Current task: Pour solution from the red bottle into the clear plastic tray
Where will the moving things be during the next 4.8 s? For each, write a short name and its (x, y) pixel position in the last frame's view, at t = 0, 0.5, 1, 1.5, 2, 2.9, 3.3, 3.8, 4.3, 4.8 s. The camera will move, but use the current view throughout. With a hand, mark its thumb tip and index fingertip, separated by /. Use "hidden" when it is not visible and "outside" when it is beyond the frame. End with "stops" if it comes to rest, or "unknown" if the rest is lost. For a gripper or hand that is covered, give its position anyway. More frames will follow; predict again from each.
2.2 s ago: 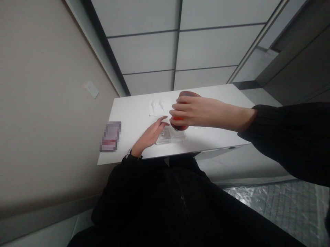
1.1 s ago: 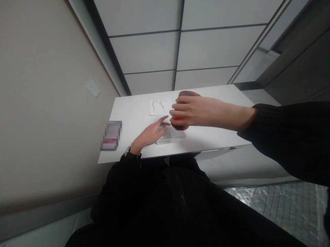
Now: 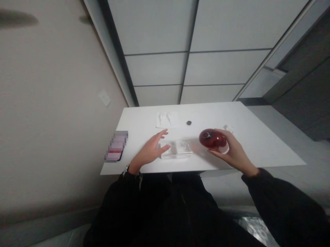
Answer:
red bottle: (213, 139) (200, 138) (193, 129) stops
clear plastic two-compartment tray: (176, 148) (176, 146) (172, 135) stops
small black bottle cap: (189, 123) (189, 123) (189, 123) hidden hidden (207, 113) (198, 119) stops
left hand: (169, 145)/(168, 129) (179, 156)/(178, 129) (175, 143)/(174, 119) (175, 140)/(174, 117) (175, 140)/(173, 118) (171, 142)/(174, 117) stops
right hand: (208, 148)/(213, 130) (194, 146)/(201, 130) (189, 137)/(193, 123) (205, 122)/(203, 115) (191, 121)/(188, 119) (206, 112)/(206, 103) (197, 117)/(193, 112) (196, 117)/(191, 112) (195, 116)/(192, 115) (199, 115)/(191, 115)

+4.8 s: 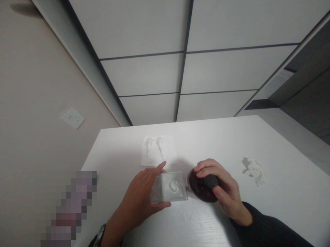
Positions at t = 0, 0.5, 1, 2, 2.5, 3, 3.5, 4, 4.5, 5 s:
translucent white pump top: (149, 146) (149, 146) (149, 146) (145, 141) (142, 137) (142, 177) (151, 183) stops
left hand: (164, 203)/(166, 164) (164, 200)/(166, 164) (163, 200)/(166, 165) (148, 147)/(145, 144) (143, 144)/(141, 136) (144, 191)/(141, 179) (155, 194)/(150, 183) (154, 196)/(145, 178) (159, 197)/(152, 181) (161, 201)/(156, 186)
right hand: (214, 188)/(196, 178) (209, 192)/(205, 177) (209, 194)/(203, 170) (242, 177)/(206, 162) (235, 156)/(209, 156) (223, 155)/(206, 156) (214, 156)/(201, 158) (213, 157)/(200, 159) stops

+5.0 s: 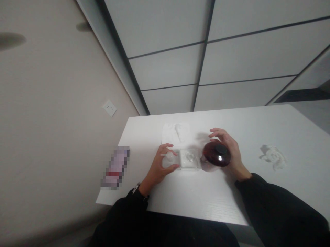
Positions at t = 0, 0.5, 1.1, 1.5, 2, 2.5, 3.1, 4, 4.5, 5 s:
translucent white pump top: (177, 130) (177, 130) (177, 130) (177, 130) (177, 130) (176, 128) (188, 141) (189, 154) stops
left hand: (179, 165)/(175, 155) (178, 164)/(172, 152) (173, 159)/(174, 153) (173, 160)/(173, 155) (174, 166)/(170, 153) (181, 121)/(178, 118) (195, 145)/(193, 136) (192, 160)/(193, 147) (185, 158)/(193, 141) (188, 157)/(191, 140)
right hand: (224, 134)/(212, 139) (222, 135)/(211, 139) (222, 135)/(210, 140) (223, 135)/(208, 142) (225, 133)/(204, 140) (226, 130)/(213, 134) (219, 130)/(211, 133) (214, 132)/(207, 136) (213, 132)/(205, 139) (215, 130)/(201, 140)

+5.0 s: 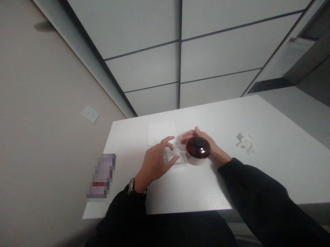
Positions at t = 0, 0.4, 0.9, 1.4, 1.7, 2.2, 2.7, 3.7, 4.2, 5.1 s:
left hand: (172, 156)/(173, 139) (171, 156)/(177, 138) (175, 156)/(177, 139) (176, 157)/(176, 136) (177, 158)/(177, 137) (178, 158)/(180, 140) (180, 164)/(180, 142) (212, 162)/(219, 156) (212, 151)/(209, 148) (200, 159)/(217, 156)
right hand: (194, 126)/(184, 137) (198, 125)/(183, 140) (199, 123)/(184, 140) (198, 123)/(183, 140) (199, 123)/(183, 140) (197, 125)/(183, 141) (198, 126)/(182, 142) (198, 161)/(195, 143) (196, 157)/(196, 140) (197, 161)/(197, 143)

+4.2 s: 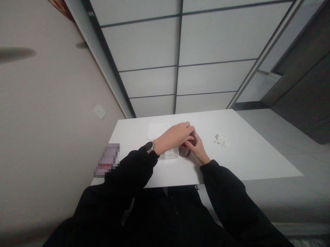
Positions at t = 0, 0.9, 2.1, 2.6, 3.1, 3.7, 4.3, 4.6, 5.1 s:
small black bottle cap: hidden hidden (179, 117) (184, 132) (181, 134) stops
left hand: (193, 136)/(192, 136) (185, 140)/(195, 138) (181, 122)/(184, 121) (181, 133)/(186, 132) (179, 131)/(185, 127) (159, 149)/(161, 144) (157, 154)/(153, 139) (153, 155)/(147, 138) (156, 156)/(151, 138)
right hand: (183, 141)/(184, 132) (183, 143)/(184, 134) (200, 143)/(192, 130) unknown

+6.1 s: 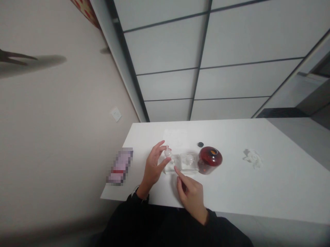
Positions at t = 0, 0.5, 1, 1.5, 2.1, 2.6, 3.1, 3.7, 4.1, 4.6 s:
translucent white pump top: (168, 152) (164, 149) (165, 135) (168, 136) (172, 135) stops
translucent white pump top: (190, 160) (190, 160) (190, 160) (190, 160) (189, 159) (189, 159) (189, 159) (189, 159) (190, 158) (189, 148)
left hand: (170, 158)/(167, 146) (166, 153)/(158, 140) (169, 128)/(167, 125) (173, 132)/(170, 129) (193, 165)/(199, 152) (194, 167)/(200, 148) (187, 167)/(194, 143) (188, 164)/(197, 141) (193, 163)/(202, 144) (193, 151)/(195, 145)
right hand: (180, 179)/(173, 168) (180, 178)/(174, 168) (180, 178)/(174, 168) (180, 178)/(174, 167) (194, 176)/(190, 166) stops

